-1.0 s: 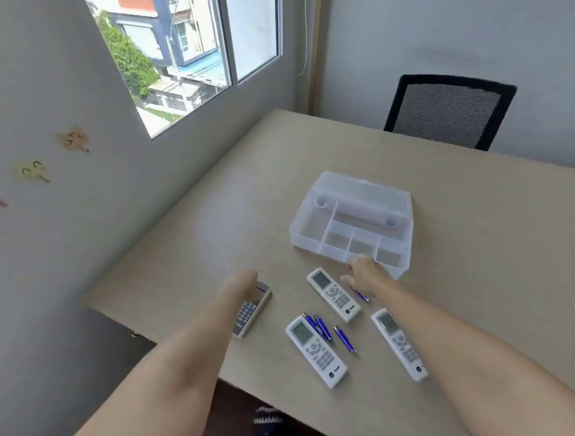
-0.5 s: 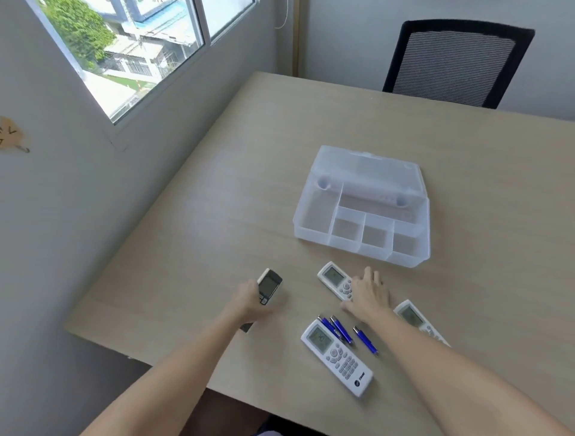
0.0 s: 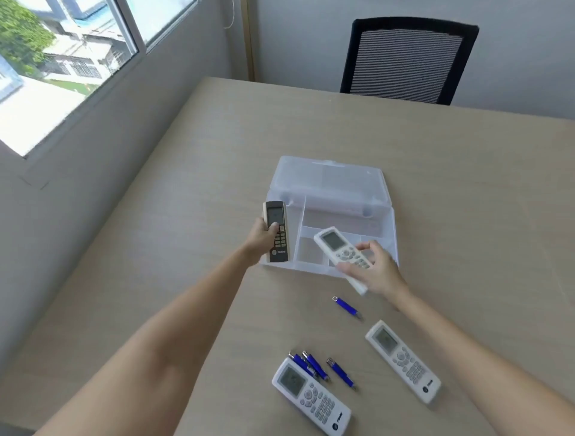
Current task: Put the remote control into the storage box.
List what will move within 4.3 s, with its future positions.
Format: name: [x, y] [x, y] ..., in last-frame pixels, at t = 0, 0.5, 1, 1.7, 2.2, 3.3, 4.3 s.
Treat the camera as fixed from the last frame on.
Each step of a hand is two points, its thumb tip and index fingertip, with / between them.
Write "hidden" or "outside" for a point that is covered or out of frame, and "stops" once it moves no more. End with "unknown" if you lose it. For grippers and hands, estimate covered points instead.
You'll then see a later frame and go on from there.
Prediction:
dark-faced remote control: [277, 232] [288, 238] [289, 239] stops
white remote control: [344, 259] [346, 214] [332, 225] [338, 237] [338, 237] hidden hidden
white remote control: [403, 360] [403, 360] [403, 360] [399, 349] [401, 324] [333, 224] hidden
large white remote control: [311, 396] [311, 396] [311, 396] [315, 392] [315, 392] [291, 214] [339, 217]
left hand: [274, 223]/[272, 226] [288, 232]/[281, 229] [284, 232]/[279, 238] [298, 397]/[304, 374] [299, 406]/[308, 364] [301, 228]/[289, 216] [330, 221]/[330, 212]
right hand: [338, 268]/[353, 254] [346, 214]/[343, 206] [336, 225]/[333, 220] [398, 380]/[409, 342] [396, 349]/[408, 327] [353, 210]/[348, 205] [399, 227]/[400, 218]

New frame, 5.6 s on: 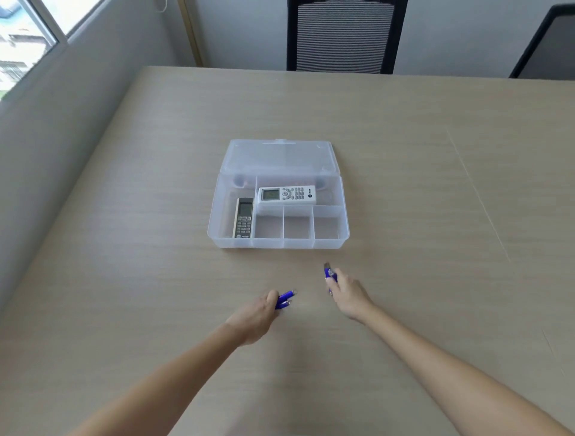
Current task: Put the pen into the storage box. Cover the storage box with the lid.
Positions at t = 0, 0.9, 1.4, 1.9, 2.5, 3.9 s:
pair of blue pens: [284, 300] [276, 207] [332, 228] [328, 230] [330, 225] hidden
blue pen: [331, 275] [320, 229] [320, 229] [320, 229] [320, 229] hidden
blue pen: [328, 271] [339, 221] [339, 221] [339, 221] [339, 221] hidden
translucent storage box lid: [280, 157] [280, 157] [280, 157] [280, 157] [286, 159] [281, 200]
left hand: [279, 306]/[272, 306] [278, 213]/[276, 225] [326, 221]/[322, 221] [322, 219]/[330, 216] [268, 234]/[232, 213] [252, 233]/[217, 219]
right hand: [329, 278]/[331, 286] [332, 204]/[332, 208] [344, 200]/[348, 199] [336, 198]/[339, 196] [336, 164]/[340, 173] [310, 234]/[355, 203]

